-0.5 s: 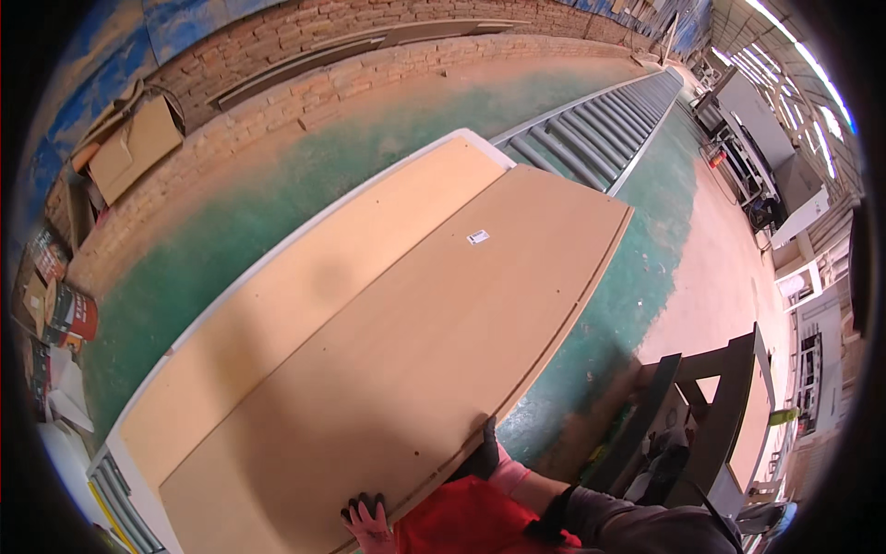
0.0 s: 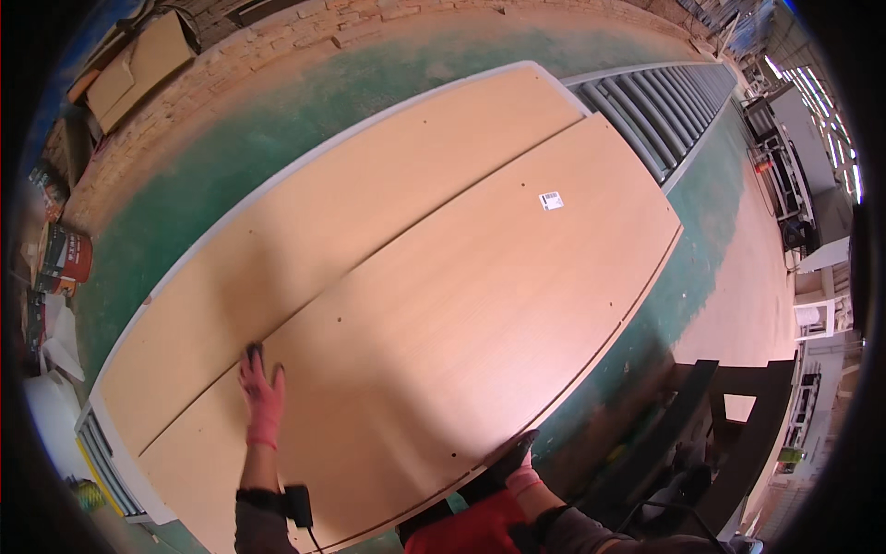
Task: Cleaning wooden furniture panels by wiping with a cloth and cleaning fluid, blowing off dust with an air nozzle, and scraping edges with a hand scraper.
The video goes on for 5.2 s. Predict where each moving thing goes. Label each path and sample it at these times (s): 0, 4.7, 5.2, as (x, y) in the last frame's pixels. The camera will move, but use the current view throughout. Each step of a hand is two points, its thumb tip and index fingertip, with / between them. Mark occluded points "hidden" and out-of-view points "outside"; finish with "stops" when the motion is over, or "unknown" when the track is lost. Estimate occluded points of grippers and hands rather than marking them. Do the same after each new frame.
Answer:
right hand: (537, 431)/(506, 419) outside outside

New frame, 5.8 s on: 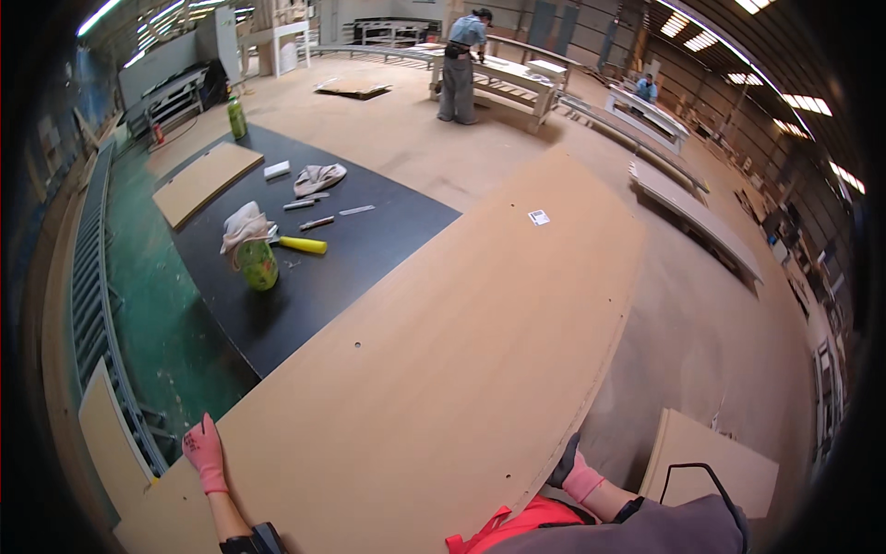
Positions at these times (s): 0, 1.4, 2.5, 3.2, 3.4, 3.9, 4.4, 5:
long wooden panel with white label: (408, 409) (381, 382) (389, 367) (386, 369) (391, 370) (427, 370) (401, 364) (401, 364)
hand scraper with yellow handle: (293, 242) (293, 242) (293, 242) (293, 242) (293, 242) (293, 242) (293, 242) (329, 176)
left hand: (206, 415)/(208, 432) (315, 324)/(302, 311) (416, 292)/(396, 276) (398, 310)/(385, 303) (403, 308)/(392, 298) (392, 289)/(374, 281) (385, 292)/(361, 296) (382, 296)/(358, 299)
right hand: (577, 427)/(538, 428) (535, 391)/(524, 401) (575, 295)/(571, 305) (579, 287)/(578, 297) (581, 285)/(577, 294) (598, 231)/(591, 240) (353, 244)/(339, 232) (338, 196)/(333, 179)

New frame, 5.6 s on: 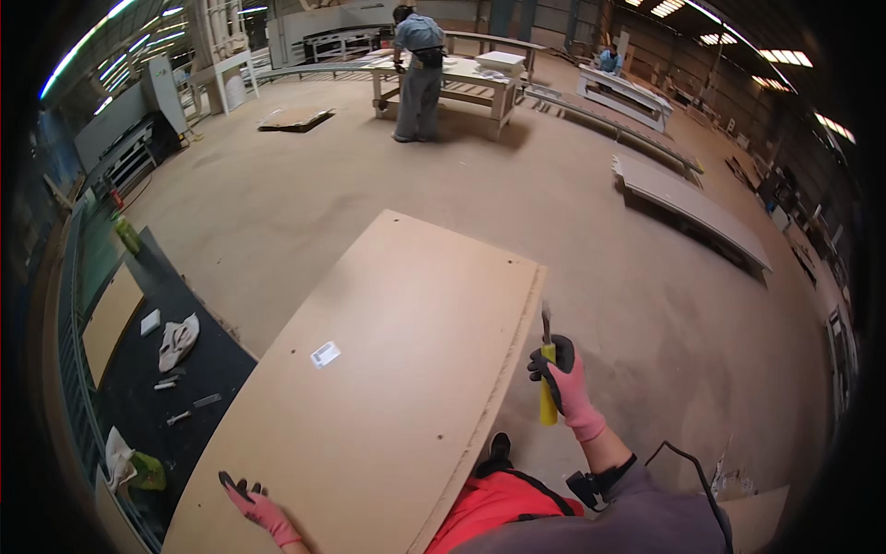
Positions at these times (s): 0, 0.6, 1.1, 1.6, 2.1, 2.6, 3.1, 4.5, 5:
long wooden panel with white label: (339, 457) (339, 457) (350, 452) (371, 454) (351, 456) (342, 464) (340, 465) stops
hand scraper with yellow handle: (548, 363) (588, 317) (572, 290) (573, 290) (576, 292) (575, 291) (572, 290) (561, 291) (552, 282)
left hand: (248, 493)/(223, 476) (321, 373)/(299, 369) (284, 340)/(267, 335) (288, 297)/(284, 312) (282, 296)/(277, 313) (276, 300)/(270, 317) (276, 299)/(270, 316) (280, 297)/(274, 313) (283, 294)/(277, 311)
right hand: (540, 362)/(544, 335) (577, 321)/(573, 303) (566, 296)/(557, 283) (571, 297)/(560, 284) (573, 298)/(560, 290) (573, 295)/(559, 291) (569, 295)/(556, 290) (559, 297)/(549, 288) (551, 289)/(537, 282)

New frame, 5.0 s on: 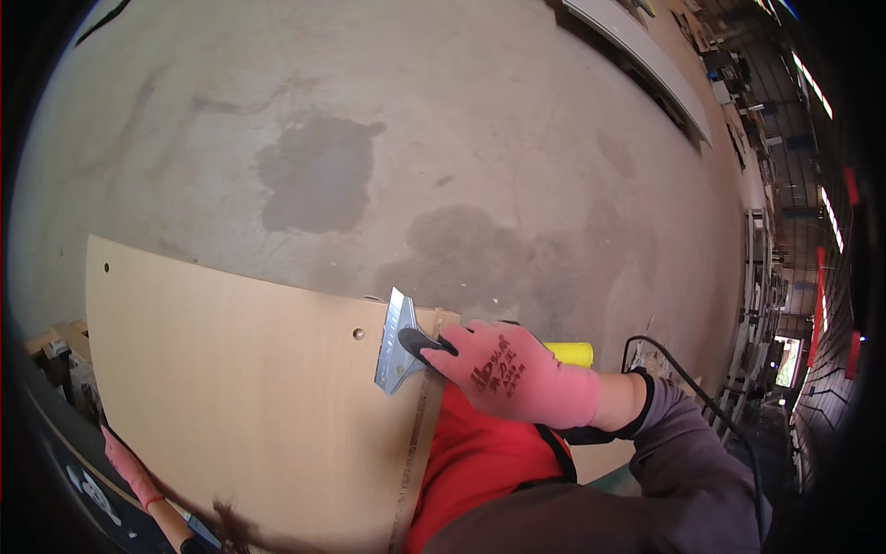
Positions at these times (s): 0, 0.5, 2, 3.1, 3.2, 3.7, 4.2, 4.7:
long wooden panel with white label: (256, 443) (257, 444) (268, 453) (270, 442) (270, 442) (283, 432) (285, 419) (289, 421)
hand scraper with yellow handle: (471, 349) (501, 357) (500, 322) (503, 319) (501, 318) (471, 307) (450, 314) (439, 319)
right hand: (468, 376)/(435, 353) (497, 378)/(463, 357) (510, 342)/(471, 308) (504, 348)/(470, 323) (502, 348)/(468, 324) (468, 331)/(426, 310) (447, 343)/(405, 314) (433, 342)/(391, 313)

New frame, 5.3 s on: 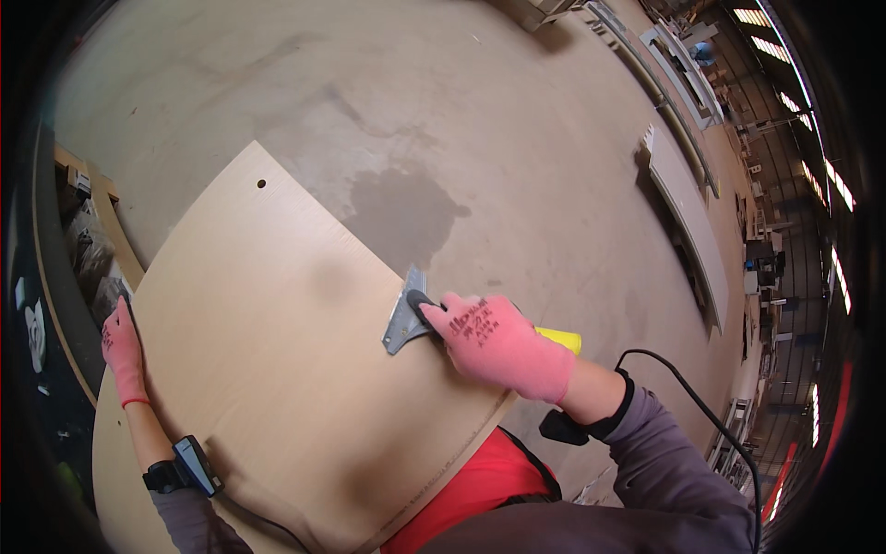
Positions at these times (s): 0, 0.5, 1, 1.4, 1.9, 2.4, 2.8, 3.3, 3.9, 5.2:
long wooden panel with white label: (284, 402) (284, 399) (277, 398) (277, 396) (270, 397) (260, 397) (191, 519) stops
hand scraper with yellow handle: (473, 325) (450, 313) (388, 238) (337, 185) (289, 114) (371, 133) (328, 124) (254, 167) (139, 286) (152, 497)
left hand: (121, 298)/(122, 309) (123, 299)/(128, 314) (124, 300)/(130, 316) (124, 303)/(130, 318) (126, 302)/(132, 316) (117, 321)/(115, 315) (177, 507)/(158, 503) outside (235, 553)/outside outside
right hand: (459, 341)/(434, 309) (435, 325)/(405, 290) (368, 248)/(346, 223) (315, 191)/(304, 182) (280, 123)/(274, 117) (361, 150)/(346, 138) (317, 143)/(289, 141) (246, 191)/(225, 200) (143, 308)/(133, 309) (160, 502)/(148, 500)

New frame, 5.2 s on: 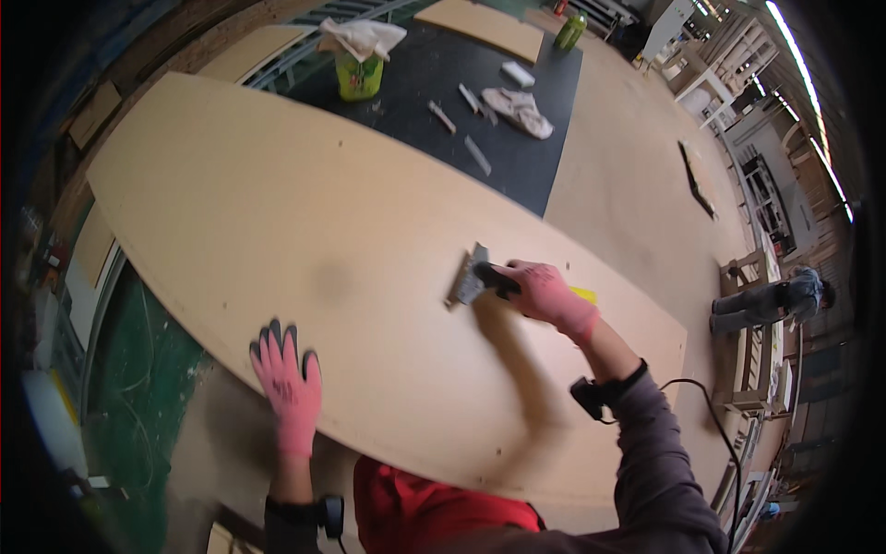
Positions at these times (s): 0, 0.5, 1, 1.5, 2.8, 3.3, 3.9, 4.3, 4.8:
long wooden panel with white label: (346, 277) (346, 277) (346, 277) (346, 277) (458, 313) (455, 313) (482, 343) (496, 358) (497, 354)
hand scraper with yellow handle: (518, 285) (591, 482) (493, 454) (503, 435) (642, 493) (628, 492) (659, 484) stops
left hand: (312, 357)/(289, 329) (347, 451)/(313, 434) (323, 489)/(295, 478) (320, 463)/(309, 448) (358, 431)/(362, 424) (360, 432)/(364, 425) (493, 494)/(492, 484) (539, 490)/(528, 484) (539, 492)/(527, 485)
right hand: (510, 293)/(494, 270) (573, 496)/(560, 490) (468, 471)/(449, 460) (488, 449)/(471, 433) (623, 503)/(618, 498) (608, 502)/(604, 497) (651, 493)/(641, 490) (651, 495)/(641, 494) (642, 499)/(638, 495)

